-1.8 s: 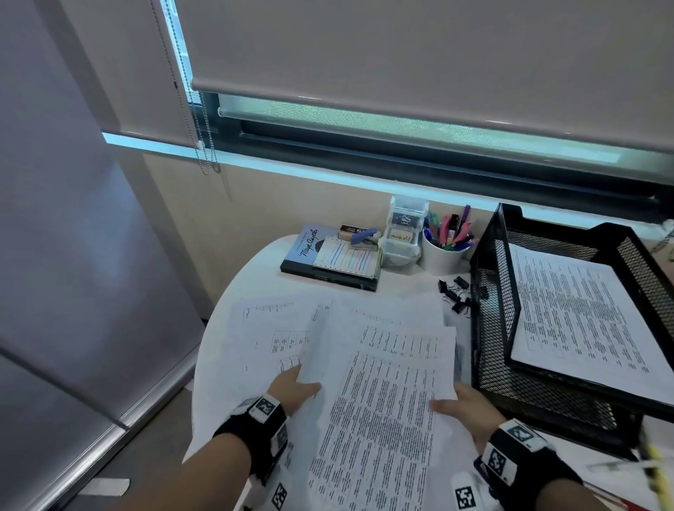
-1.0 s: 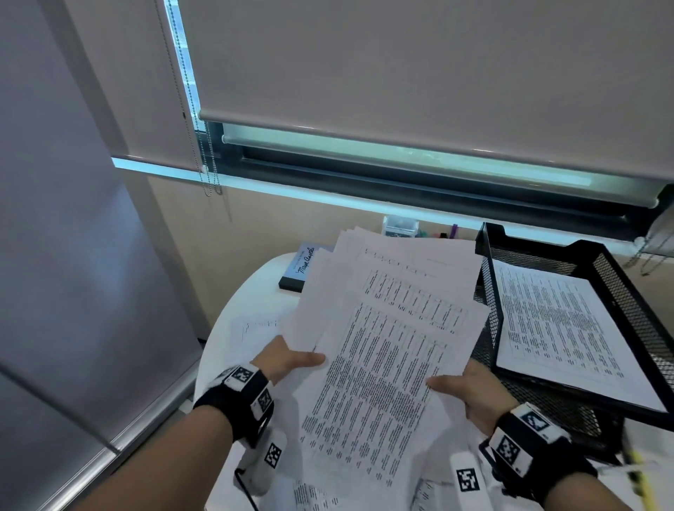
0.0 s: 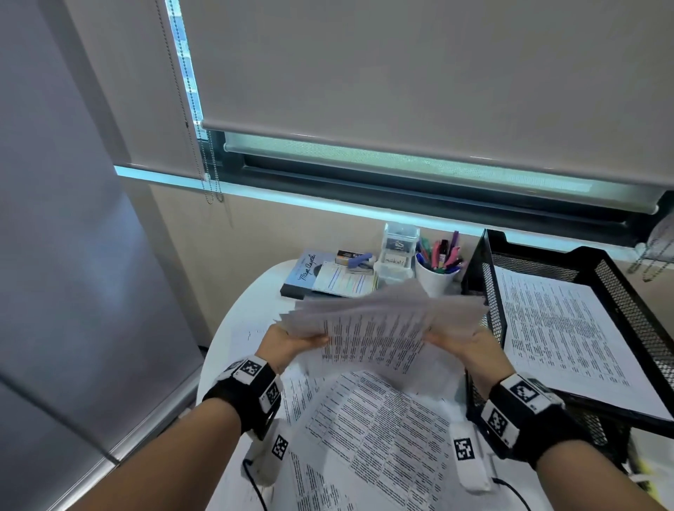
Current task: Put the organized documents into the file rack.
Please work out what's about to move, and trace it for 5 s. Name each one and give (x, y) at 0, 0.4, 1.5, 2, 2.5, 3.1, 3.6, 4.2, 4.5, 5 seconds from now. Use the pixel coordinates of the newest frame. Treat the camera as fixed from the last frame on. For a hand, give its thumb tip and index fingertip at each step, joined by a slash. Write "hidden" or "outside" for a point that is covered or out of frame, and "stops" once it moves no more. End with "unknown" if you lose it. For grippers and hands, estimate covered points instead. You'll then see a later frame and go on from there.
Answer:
stack of printed documents: (379, 337) (381, 334) (382, 333) (382, 328) (385, 327) (384, 330) (380, 332) (385, 338) (402, 358) (434, 419)
left hand: (332, 346)/(323, 323) (340, 309)/(331, 305) (347, 326)/(341, 312) (349, 318)/(342, 306) (351, 306)/(341, 289) (349, 306)/(345, 294) (345, 344)/(339, 334) (332, 364)/(333, 352) (330, 410)/(320, 381) (324, 453)/(304, 405)
right hand: (424, 336)/(426, 320) (427, 322)/(426, 316) (418, 336)/(425, 322) (415, 322)/(419, 313) (421, 303)/(427, 296) (436, 285)/(438, 286) (406, 350)/(417, 339) (409, 371)/(414, 371) (442, 384)/(438, 378) (487, 434)/(480, 431)

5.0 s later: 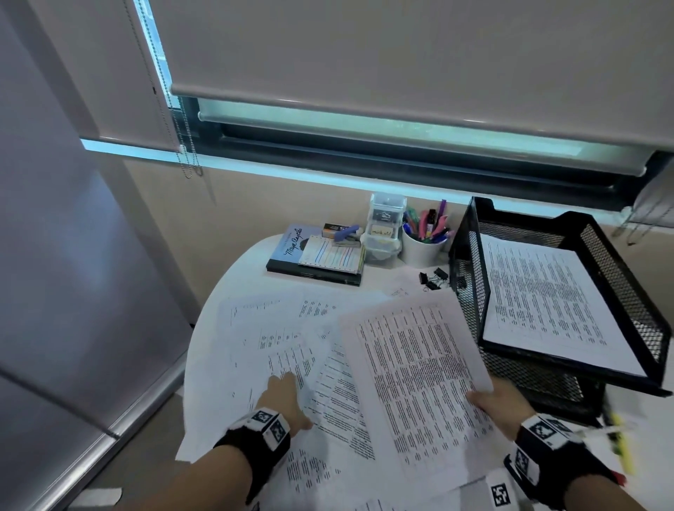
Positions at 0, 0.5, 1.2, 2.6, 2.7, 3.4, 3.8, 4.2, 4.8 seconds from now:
stack of printed documents: (419, 385) (414, 417) (378, 401) (382, 391) (379, 386) (382, 368) (351, 349) (355, 281) (345, 291)
few loose printed sheets: (337, 395) (333, 424) (307, 293) (335, 265) (334, 260) hidden hidden hidden hidden
left hand: (312, 420)/(292, 376) (299, 406)/(298, 402) (306, 354)/(309, 341) (301, 314)/(316, 316) (304, 313)/(316, 315) (340, 348)/(330, 353) (312, 310)/(310, 311) (303, 269)/(303, 252) (306, 270)/(305, 254)
right hand: (470, 397)/(464, 394) (468, 408)/(466, 412) (419, 392)/(419, 373) (429, 360)/(425, 346) (425, 354)/(423, 338) (425, 340)/(428, 333) (401, 340)/(403, 331) (402, 288)/(412, 269) (386, 282)/(393, 271)

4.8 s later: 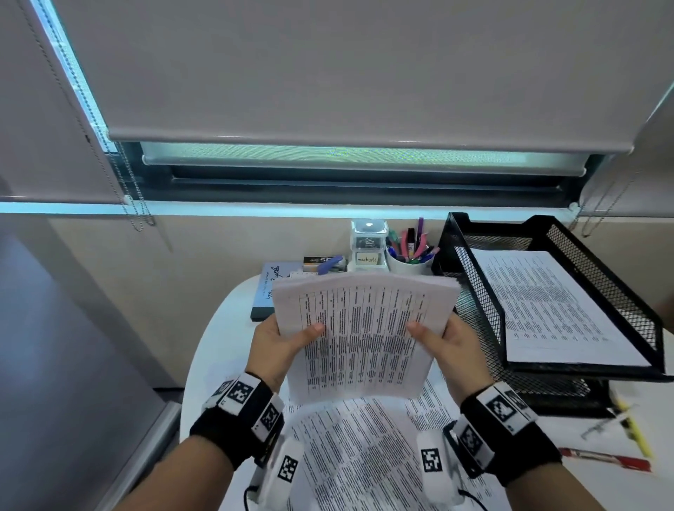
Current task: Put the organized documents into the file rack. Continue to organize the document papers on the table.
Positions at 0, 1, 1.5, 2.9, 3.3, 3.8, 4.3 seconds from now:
stack of printed documents: (361, 339) (381, 340) (444, 369) (527, 384) stops
stack of printed documents: (353, 453) (353, 453) (353, 453) (353, 453) (353, 453) (354, 461) (383, 468)
left hand: (319, 327)/(312, 308) (332, 377)/(335, 364) (404, 436)/(422, 410) (492, 388)/(491, 385) (427, 414)/(417, 399) (311, 485)/(291, 430) (347, 475)/(317, 418)
right hand: (409, 325)/(412, 311) (428, 368)/(424, 354) (499, 400)/(501, 391) (607, 408)/(583, 389) (508, 428)/(504, 428) (405, 460)/(421, 418) (417, 466)/(425, 432)

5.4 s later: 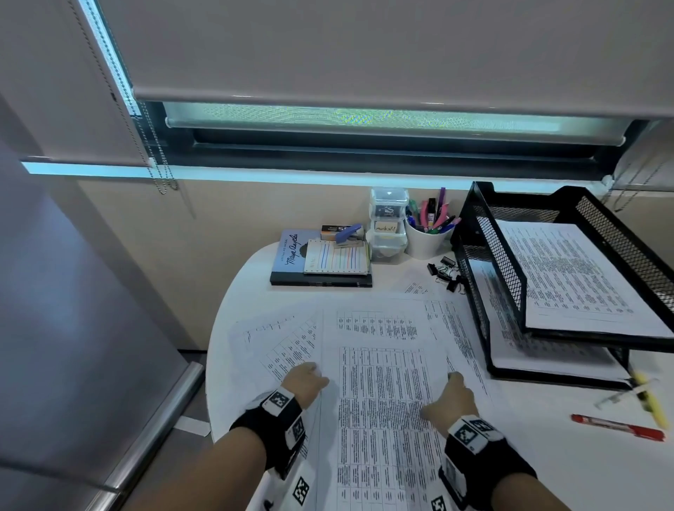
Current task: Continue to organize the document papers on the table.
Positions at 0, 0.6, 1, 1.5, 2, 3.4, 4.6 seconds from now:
stack of printed documents: (384, 411) (382, 408) (422, 413) (414, 419) (394, 412) (343, 375) (379, 327)
left hand: (323, 380)/(324, 383) (342, 384)/(330, 376) (330, 391)/(317, 366) (346, 386)/(330, 374) (341, 398)/(336, 386) (289, 364)/(284, 347) (339, 311)/(327, 292)
right hand: (427, 413)/(450, 380) (432, 407)/(444, 378) (477, 406)/(477, 405) (463, 410)/(472, 402) (433, 401)/(446, 403) (420, 358)/(413, 346) (420, 315)/(419, 288)

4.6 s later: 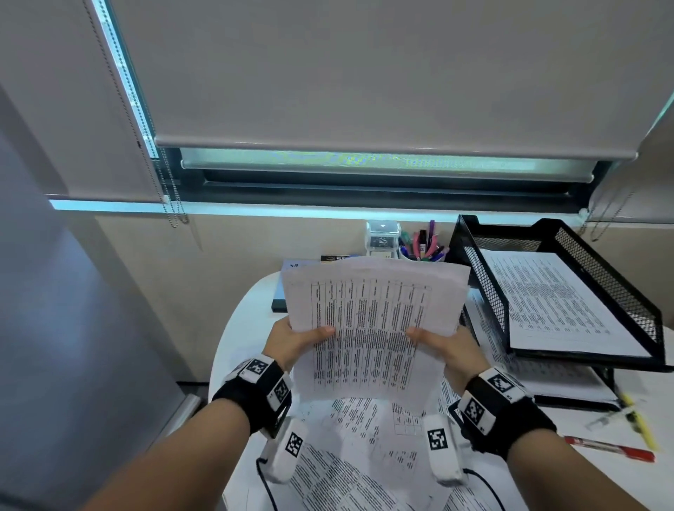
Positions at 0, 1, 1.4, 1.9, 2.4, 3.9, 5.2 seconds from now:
stack of printed documents: (369, 337) (368, 344) (368, 336) (367, 335) (367, 333) (323, 403) (320, 403)
few loose printed sheets: (448, 395) (448, 395) (448, 395) (448, 395) (448, 395) (427, 371) (428, 375)
left hand: (336, 332)/(326, 316) (332, 329)/(326, 315) (332, 320)/(328, 308) (336, 322)/(330, 308) (338, 343)/(331, 335) (299, 408)/(271, 407) (299, 404)/(261, 402)
right hand: (409, 333)/(410, 311) (411, 339)/(413, 315) (401, 329)/(406, 312) (399, 325)/(406, 309) (396, 344)/(398, 336) (433, 419)/(487, 400) (490, 402)/(495, 418)

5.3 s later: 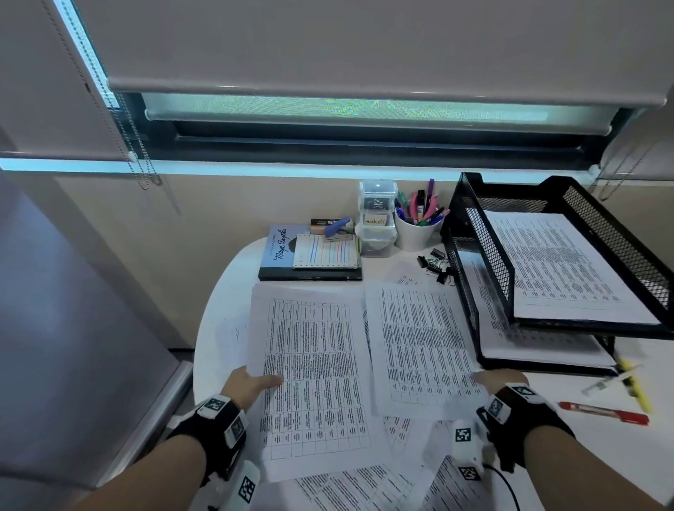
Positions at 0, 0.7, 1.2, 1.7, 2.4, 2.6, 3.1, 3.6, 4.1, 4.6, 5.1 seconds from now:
stack of printed documents: (313, 374) (314, 366) (314, 372) (313, 376) (337, 374) (335, 374) (315, 381) (361, 378) (350, 364) (360, 316) (360, 319)
few loose printed sheets: (425, 348) (418, 347) (422, 346) (430, 336) (488, 227) (471, 238) (403, 349) hidden hidden hidden hidden
left hand: (292, 374)/(253, 373) (300, 368)/(256, 367) (280, 378)/(246, 370) (279, 383)/(263, 377) (303, 376)/(288, 377) (302, 371)/(294, 374) (308, 365)/(297, 368) (317, 372)/(305, 367) (320, 366)/(311, 356) (323, 314)/(318, 294) (326, 318)/(319, 300)
right hand: (478, 379)/(487, 384) (454, 379)/(476, 382) (475, 361)/(475, 366) (485, 356)/(476, 350) (564, 255)/(560, 256) (540, 269)/(538, 268) (452, 387)/(451, 367) (425, 391)/(422, 375) (399, 365)/(416, 340) (412, 305)/(412, 282) (403, 312)/(405, 294)

